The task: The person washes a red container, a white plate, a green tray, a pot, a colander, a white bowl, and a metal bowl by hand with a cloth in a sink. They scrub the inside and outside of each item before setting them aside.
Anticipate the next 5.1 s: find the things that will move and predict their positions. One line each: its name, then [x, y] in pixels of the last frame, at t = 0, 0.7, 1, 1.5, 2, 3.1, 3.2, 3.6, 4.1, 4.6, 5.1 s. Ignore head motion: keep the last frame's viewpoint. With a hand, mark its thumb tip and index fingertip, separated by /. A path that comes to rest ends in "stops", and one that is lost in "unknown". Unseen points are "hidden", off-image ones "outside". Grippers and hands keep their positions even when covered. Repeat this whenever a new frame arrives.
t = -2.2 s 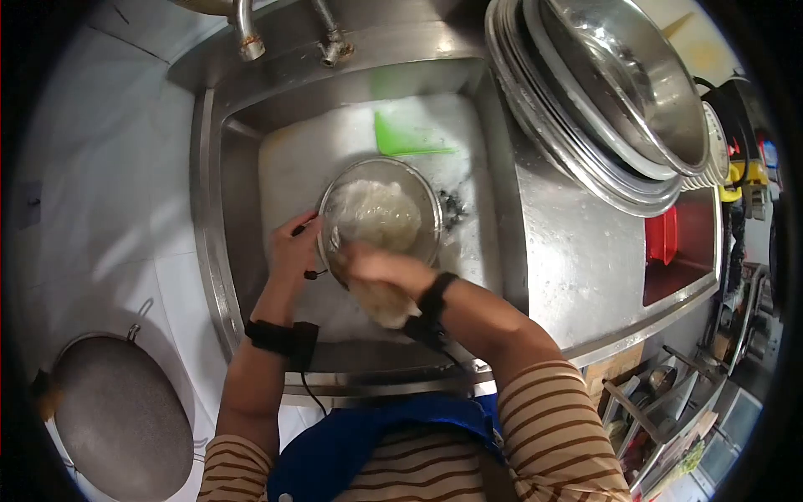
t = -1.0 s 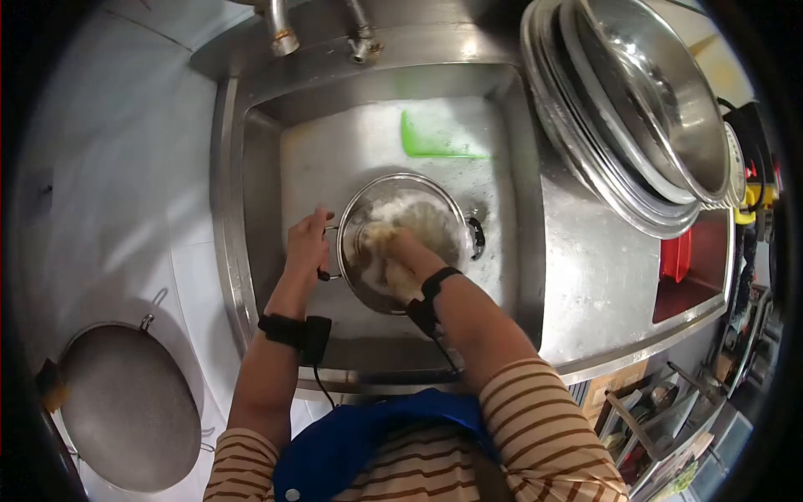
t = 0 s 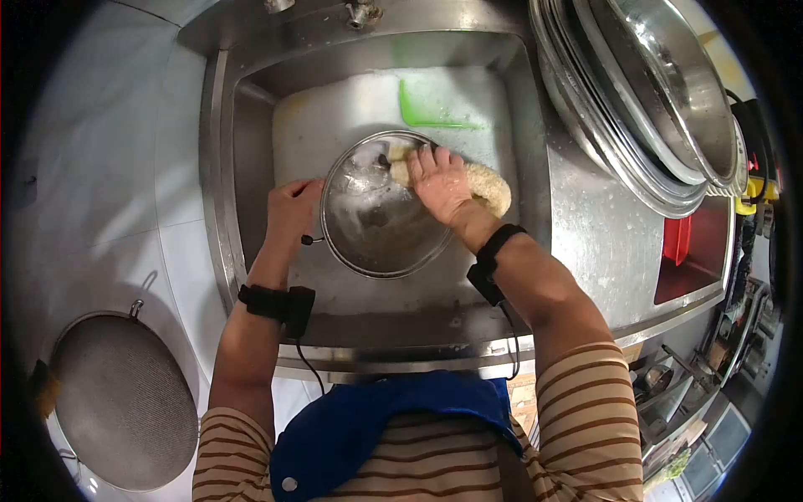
steel pot with black handles: [389, 205] [394, 198] [389, 197] [404, 196] [406, 189] [411, 181] [414, 180] [374, 173] [326, 165] [378, 216] [349, 164]
beige loofah scrubbing cloth: [459, 179] [469, 208] [447, 177] [414, 210] [360, 199] [361, 248] [358, 246] [467, 198] [443, 211] [451, 204] [426, 209]
left hand: [320, 184]/[323, 193] [325, 179]/[324, 187] [323, 178]/[325, 190] [334, 177]/[334, 192] [322, 185]/[323, 200] [332, 187]/[335, 198] [327, 182]/[332, 192] [300, 167]/[292, 170] [371, 212]/[367, 204] [335, 231]/[338, 219] [289, 177]/[307, 164]
right hand: [424, 176]/[416, 153] [442, 190]/[441, 170] [426, 179]/[426, 149] [400, 198]/[401, 198] [348, 163]/[349, 160] [349, 219]/[354, 201] [355, 235]/[360, 210] [456, 202]/[457, 169] [442, 204]/[437, 201] [447, 192]/[446, 192] [413, 215]/[408, 179]

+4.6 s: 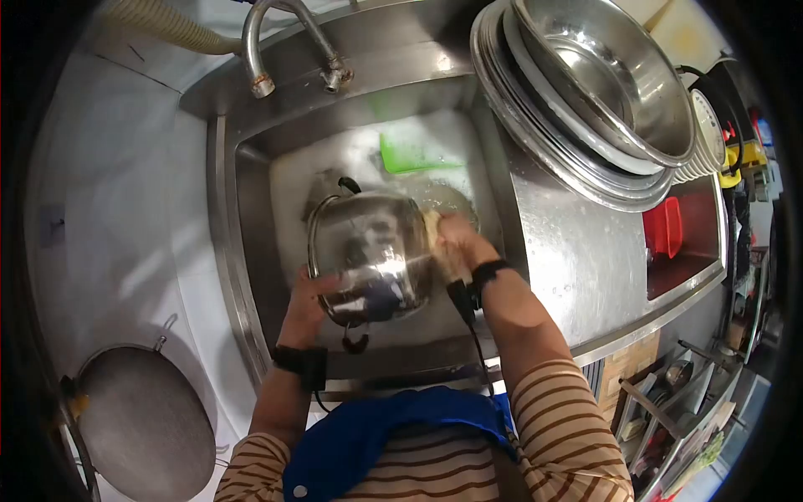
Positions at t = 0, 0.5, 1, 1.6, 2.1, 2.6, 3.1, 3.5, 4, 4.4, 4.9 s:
steel pot with black handles: [369, 257] [340, 215] [356, 218] [356, 205] [345, 238] [380, 245] [372, 241] [362, 190] [351, 211] [375, 225] [395, 236]
beige loofah scrubbing cloth: [438, 241] [408, 246] [432, 255] [411, 267] [401, 225] [431, 225] [456, 277] [424, 264] [429, 206] [429, 246] [391, 239]
left hand: [332, 274]/[335, 263] [290, 230]/[305, 217] [293, 218]/[320, 208] [335, 187]/[346, 185] [295, 231]/[318, 234] [356, 257]/[351, 265] [297, 240]/[317, 236] [286, 208]/[311, 200] [401, 278]/[388, 264] [320, 241]/[306, 233] [333, 232]/[325, 237]
right hand: [433, 230]/[432, 231] [398, 253]/[389, 223] [427, 242]/[426, 231] [401, 279]/[393, 257] [404, 223]/[400, 200] [399, 229]/[382, 219] [431, 249]/[412, 237] [422, 229]/[420, 234] [431, 210]/[424, 191] [401, 237]/[403, 228] [397, 216]/[393, 216]

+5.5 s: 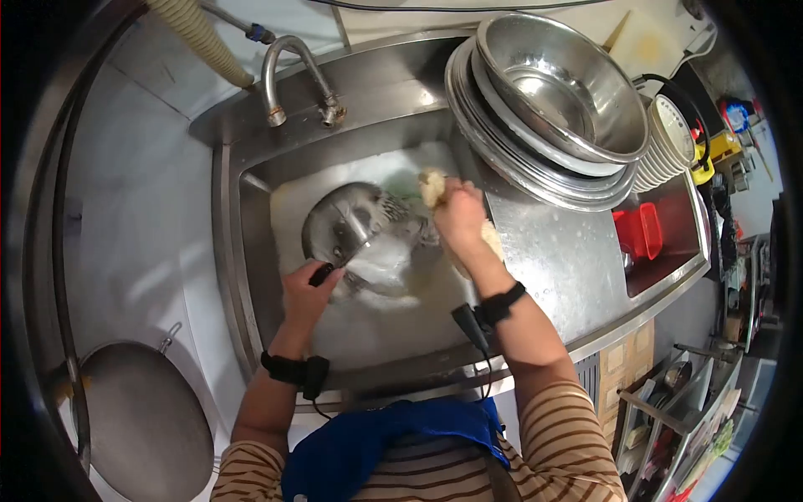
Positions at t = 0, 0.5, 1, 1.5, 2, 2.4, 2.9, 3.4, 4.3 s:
steel pot with black handles: [350, 230] [357, 254] [346, 258] [352, 243] [316, 224] [378, 202] [741, 242] [631, 187] [626, 195]
beige loofah scrubbing cloth: [454, 218] [418, 251] [391, 243] [462, 287] [524, 288] [628, 296] [640, 296] [637, 293] [630, 291]
left hand: [334, 268]/[324, 270] [352, 313]/[341, 310] [349, 333]/[348, 328] [349, 302]/[339, 298] [320, 303]/[307, 316] [324, 367]/[325, 366] [738, 250]/[734, 245] [634, 170]/[623, 149] [569, 79]/[553, 98]
right hand: [441, 201]/[445, 185] [410, 235]/[408, 233] [356, 256]/[346, 242] [460, 279]/[457, 263] [512, 287]/[510, 270] [639, 267]/[643, 258] [645, 286]/[651, 276] [641, 286]/[648, 273] [636, 275]/[640, 259]

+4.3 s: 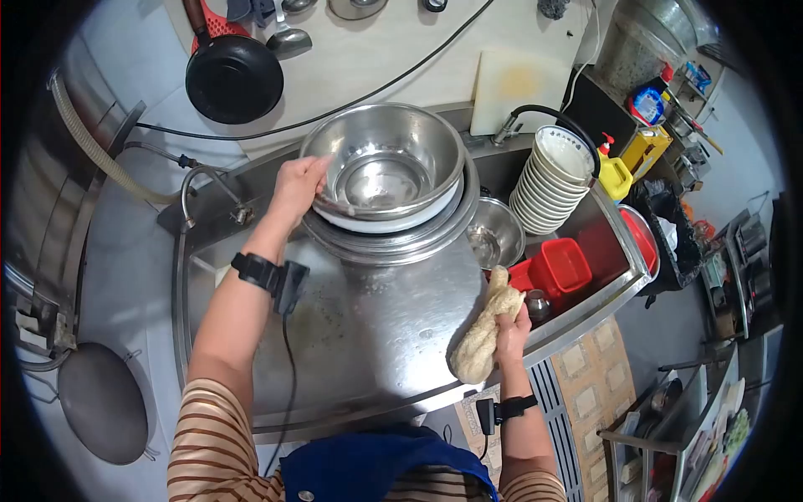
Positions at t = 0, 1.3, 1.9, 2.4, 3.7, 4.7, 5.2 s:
beige loofah scrubbing cloth: [486, 329] [429, 330] stops
deep steel bowl: [381, 161] [359, 144] [330, 163] [234, 309] [232, 330] [260, 332] [275, 323]
white plastic bowl: [384, 225] [420, 191] [400, 217] [278, 262] [274, 363] [270, 382] [269, 376]
left hand: [332, 163]/[329, 182] [311, 218]/[311, 215] [279, 246]/[285, 242] [215, 306]/[217, 285] [219, 332]/[220, 328] [243, 320]/[234, 326] [246, 324]/[243, 320]
right hand: [500, 312]/[506, 295] [445, 288]/[464, 266] [385, 181]/[391, 193] [243, 322]/[254, 320] [238, 302]/[247, 305] [274, 350]/[282, 338] [237, 347]/[236, 337]

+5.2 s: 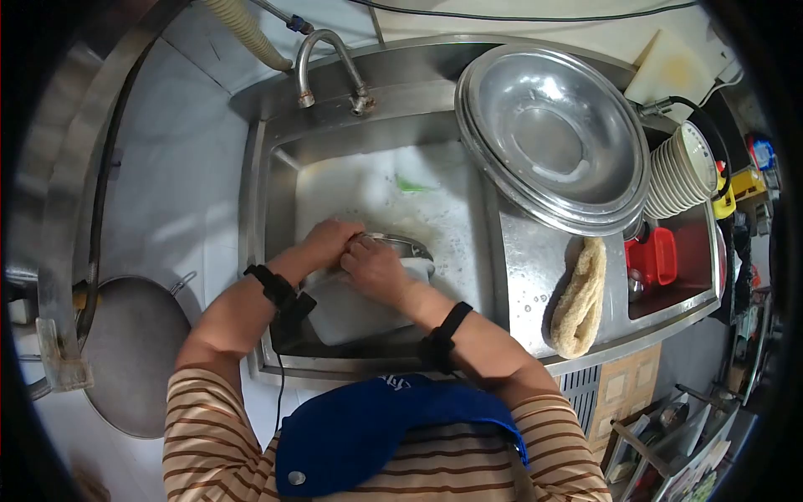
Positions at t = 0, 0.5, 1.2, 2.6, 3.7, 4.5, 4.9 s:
deep steel bowl: [395, 247] [399, 259] [393, 248] [352, 189] [384, 250] [394, 241] [395, 240]
white plastic bowl: [360, 305] [362, 312] [364, 300] [344, 244] [381, 258] [392, 246] [380, 237]
left hand: [359, 245]/[354, 239] [379, 244]/[355, 239] [381, 243]/[376, 235] [403, 270]/[406, 245] [308, 245]/[324, 262] [336, 243]/[349, 244] [311, 234]/[314, 233]
right hand: [347, 278]/[349, 265] [357, 283]/[359, 273] [370, 271]/[372, 259] [379, 200]/[396, 206] [445, 222]/[444, 226] [453, 226]/[451, 233] [449, 222]/[446, 226]

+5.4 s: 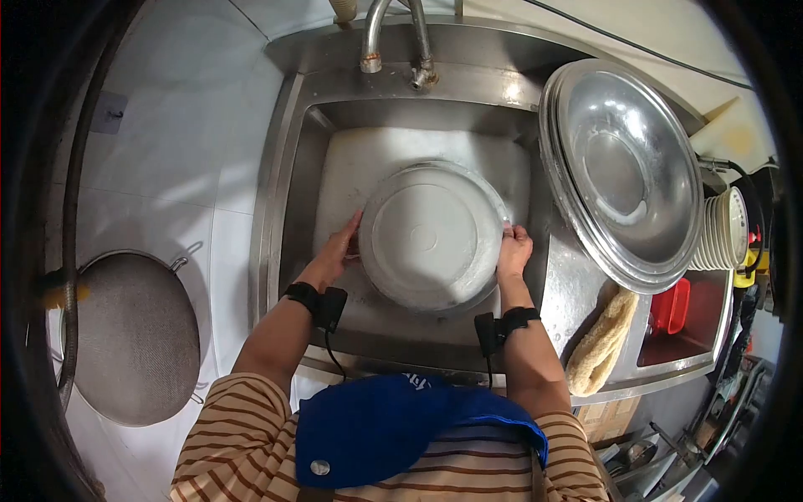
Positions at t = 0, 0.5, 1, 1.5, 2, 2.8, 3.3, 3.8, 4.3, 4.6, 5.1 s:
deep steel bowl: [434, 233] [419, 233] [412, 192] [420, 247] [375, 223] [460, 249] [770, 271] [766, 202] [748, 181] [742, 176] [722, 154]
white plastic bowl: [430, 238] [415, 240] [388, 263] [429, 311] [427, 291] [464, 378] [682, 364] [716, 264] [705, 242] [702, 256] hidden
stack of wide steel basins: [621, 176] [621, 176] [621, 176] [621, 176] [621, 176] [621, 176] [621, 176] [627, 197] [628, 204] [611, 228] [667, 329]
left hand: [355, 211]/[365, 223] [341, 228]/[358, 231] [291, 216]/[330, 221] [337, 239]/[356, 262] [301, 281]/[305, 278] [293, 283]/[312, 259] [571, 187]/[550, 179] [571, 151]/[546, 115] [529, 169]/[524, 153] [480, 190]/[472, 152] [528, 212]/[505, 187]
right hand: [505, 223]/[504, 233] [490, 224]/[490, 232] [426, 242]/[429, 236] [398, 311]/[397, 305] [505, 296]/[508, 291] [558, 322]/[572, 321] unknown

